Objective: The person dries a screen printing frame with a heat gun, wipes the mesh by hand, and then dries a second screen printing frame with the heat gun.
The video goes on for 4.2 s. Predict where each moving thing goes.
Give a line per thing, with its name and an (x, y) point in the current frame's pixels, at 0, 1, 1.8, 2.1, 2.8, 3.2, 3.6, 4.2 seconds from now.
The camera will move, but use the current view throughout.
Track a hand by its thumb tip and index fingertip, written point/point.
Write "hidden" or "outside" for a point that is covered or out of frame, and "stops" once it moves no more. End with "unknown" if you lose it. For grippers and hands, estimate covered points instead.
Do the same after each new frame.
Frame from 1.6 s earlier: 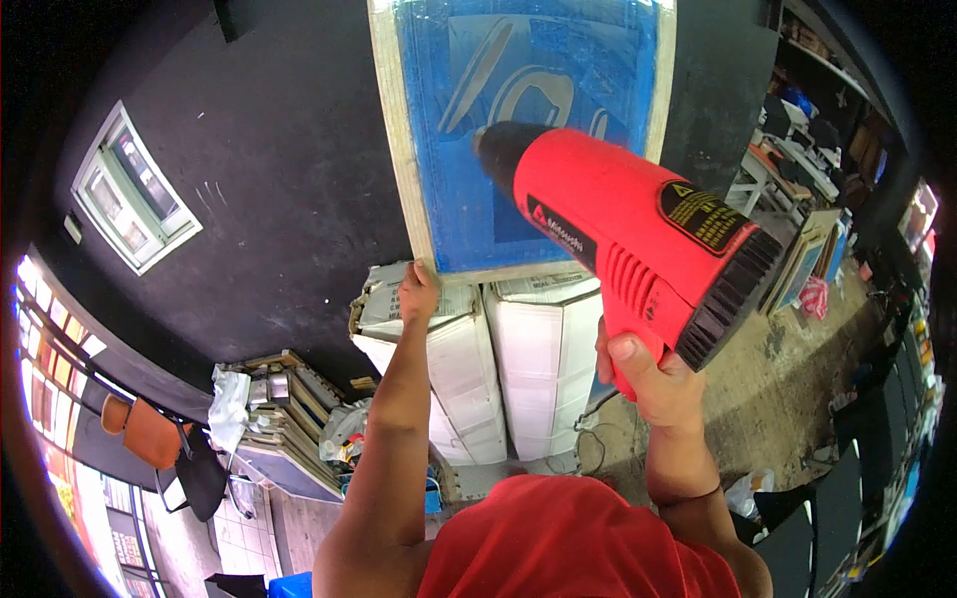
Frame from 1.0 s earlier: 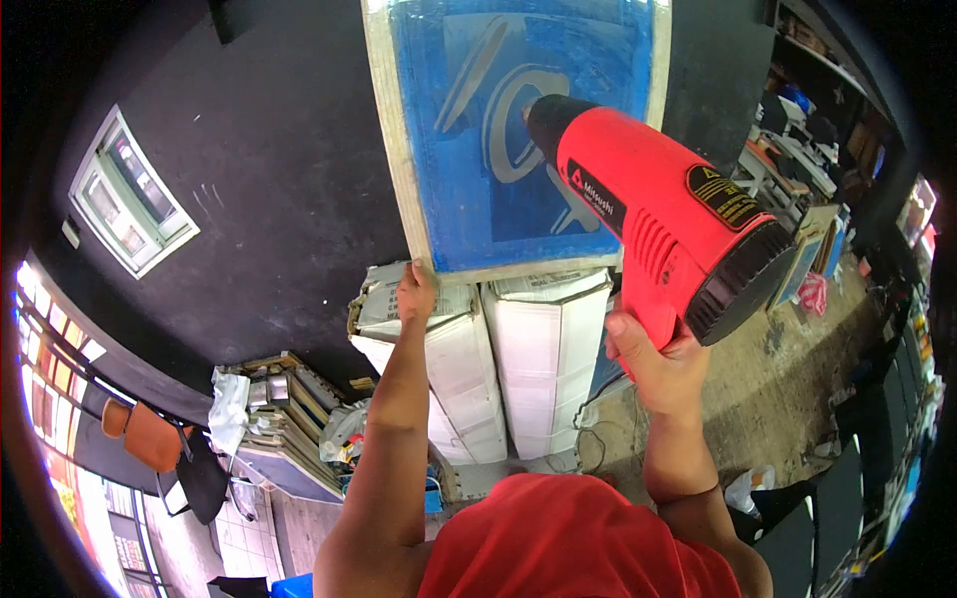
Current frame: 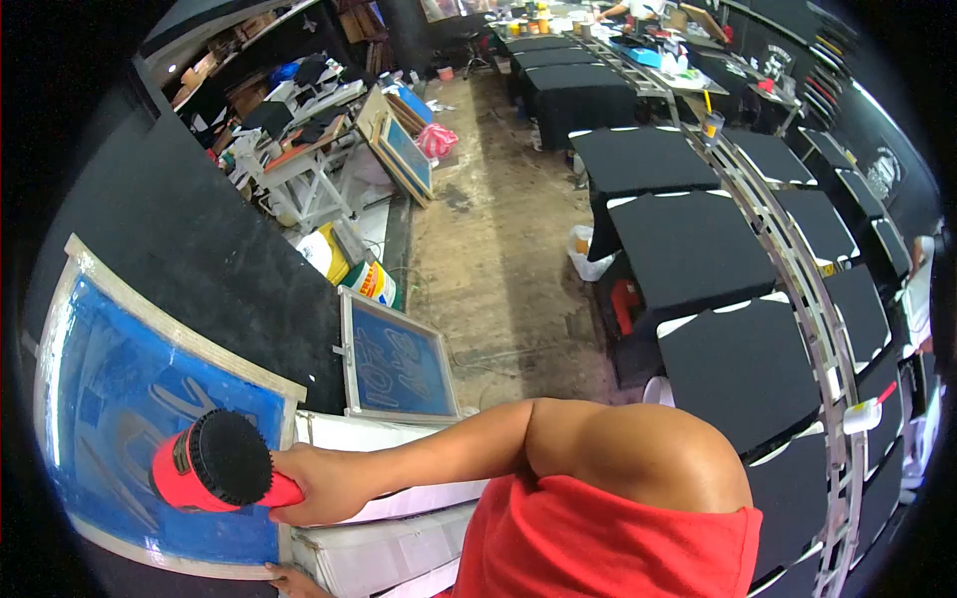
red heat gun: (217, 465) (243, 492) (247, 516) (247, 504) (255, 513) (251, 468) (256, 427) (260, 426)
left hand: (271, 563)/(272, 577) (264, 563)/(268, 572) (263, 563)/(267, 573) (263, 563)/(267, 573) (263, 563)/(266, 574) (245, 573)/(239, 583) (139, 523)/(161, 501) (144, 524)/(156, 514)
right hand: (280, 514)/(253, 478) (304, 546)/(281, 525) (312, 560)/(288, 543) (308, 549)/(285, 528) (315, 546)/(287, 533) (315, 523)/(294, 499) (306, 481)/(305, 469) (316, 484)/(317, 476)

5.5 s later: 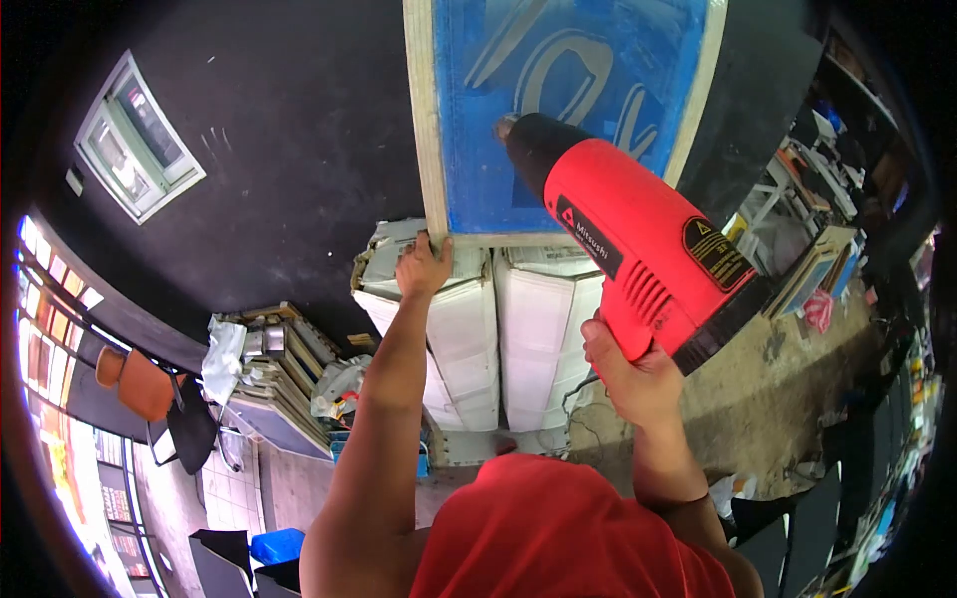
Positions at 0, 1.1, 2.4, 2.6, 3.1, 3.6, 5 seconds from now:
red heat gun: (631, 232) (699, 203) (634, 243) (629, 245) (642, 246) (647, 249) (638, 252)
right hand: (591, 324)/(602, 322) (650, 288)/(657, 278) (612, 329)/(622, 322) (607, 337)/(617, 329) (614, 334)/(624, 323) (622, 330)/(633, 318) (609, 351)/(623, 303)

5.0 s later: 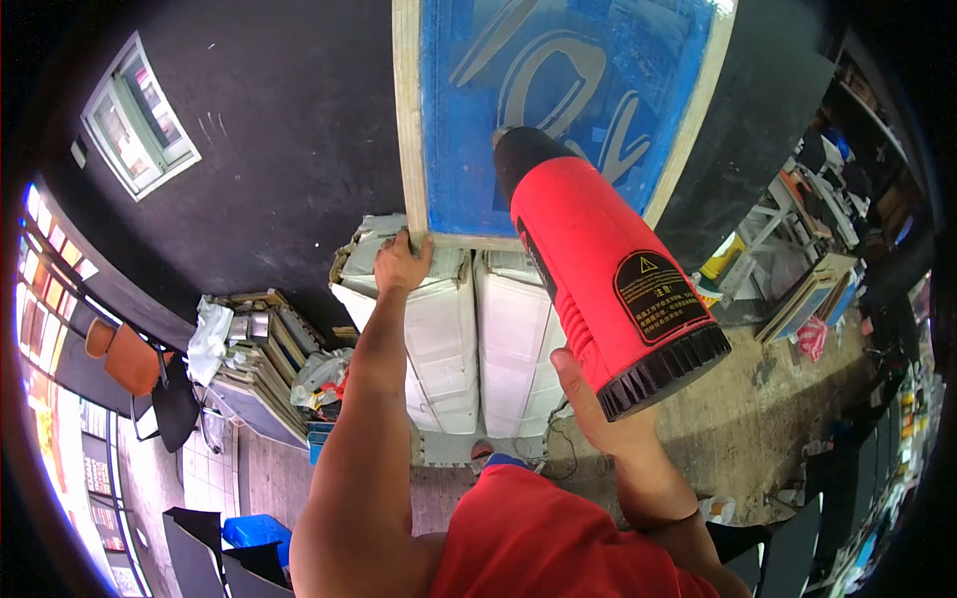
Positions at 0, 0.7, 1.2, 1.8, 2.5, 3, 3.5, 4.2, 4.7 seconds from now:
red heat gun: (601, 263) (598, 263) (613, 257) (618, 257) (628, 250) (609, 252) (579, 275) (572, 255) (580, 276)
right hand: (561, 367)/(579, 318) (559, 369)/(571, 338) (561, 363)/(580, 312) (563, 361)/(579, 322) (575, 346)/(584, 321) (573, 350)/(576, 356) (552, 365)/(559, 362) (543, 352)/(556, 340) (548, 370)/(559, 363)

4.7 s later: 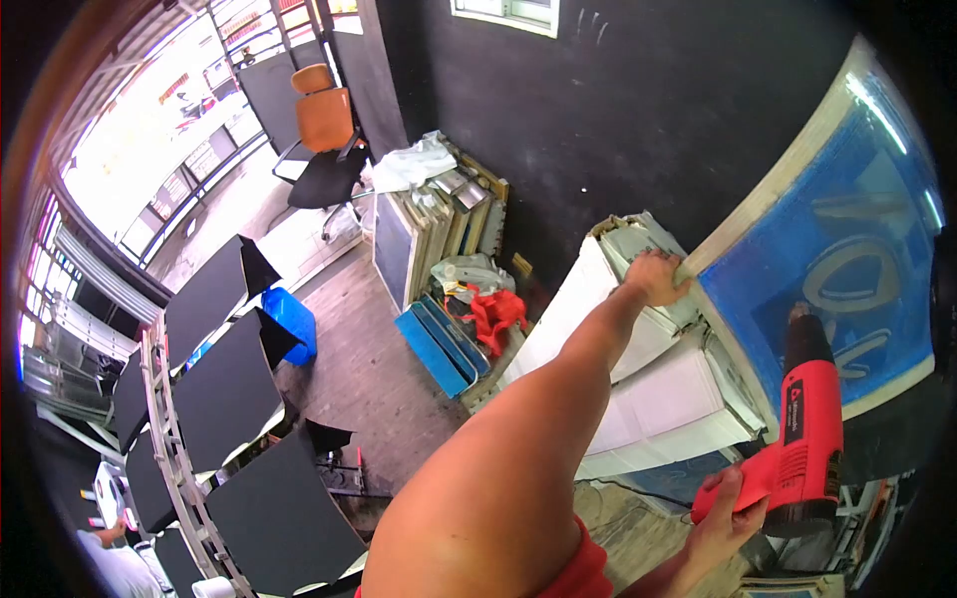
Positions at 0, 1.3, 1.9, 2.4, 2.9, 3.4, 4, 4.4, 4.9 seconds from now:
red heat gun: (806, 429) (769, 485) (754, 485) (763, 500) (761, 516) (762, 515) (766, 531) (764, 524) (763, 517)
right hand: (736, 467)/(738, 468) (714, 502)/(722, 502) (696, 507)/(704, 509) (709, 513)/(712, 519) (716, 519)/(718, 524) (718, 528)/(720, 529) (719, 535)/(726, 534) (718, 538)/(718, 542) (711, 536)/(723, 535)

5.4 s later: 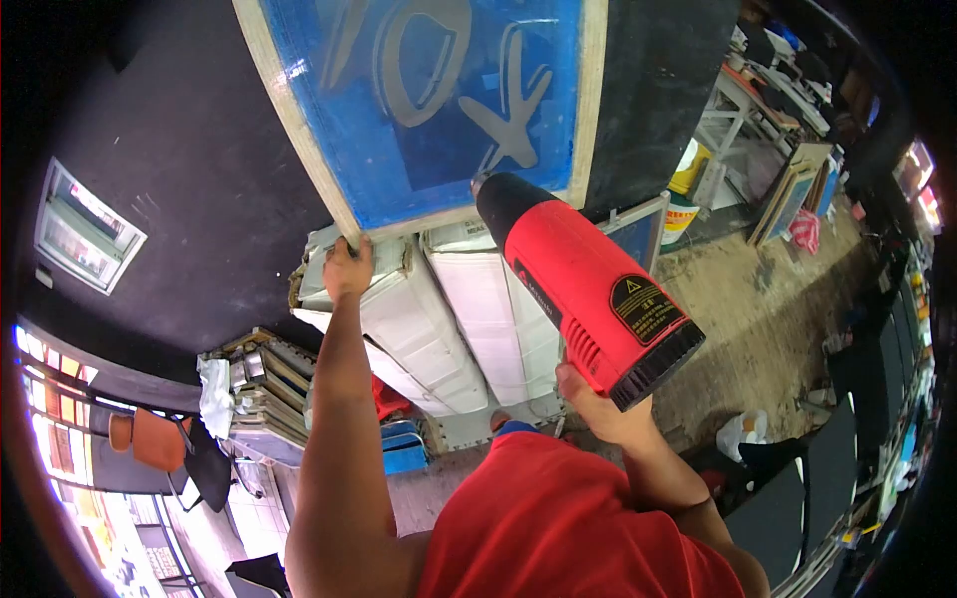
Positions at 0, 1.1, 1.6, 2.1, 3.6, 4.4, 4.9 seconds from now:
red heat gun: (583, 284) (573, 282) (567, 290) (605, 267) (564, 275) (609, 250) (615, 248)
right hand: (566, 364)/(573, 349) (556, 368)/(567, 349) (552, 372)/(565, 347) (564, 353)/(576, 341) (548, 367)/(556, 354) (571, 343)/(580, 338) (576, 341)/(582, 339)

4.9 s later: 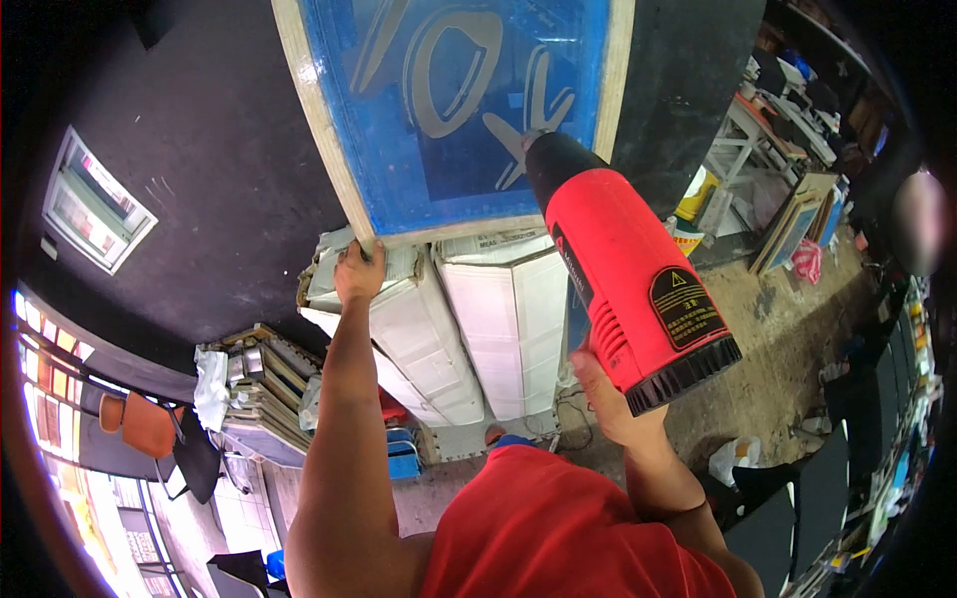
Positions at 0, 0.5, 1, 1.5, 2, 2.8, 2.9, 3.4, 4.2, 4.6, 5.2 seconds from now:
red heat gun: (628, 269) (625, 267) (620, 274) (637, 267) (620, 272) (617, 273) stops

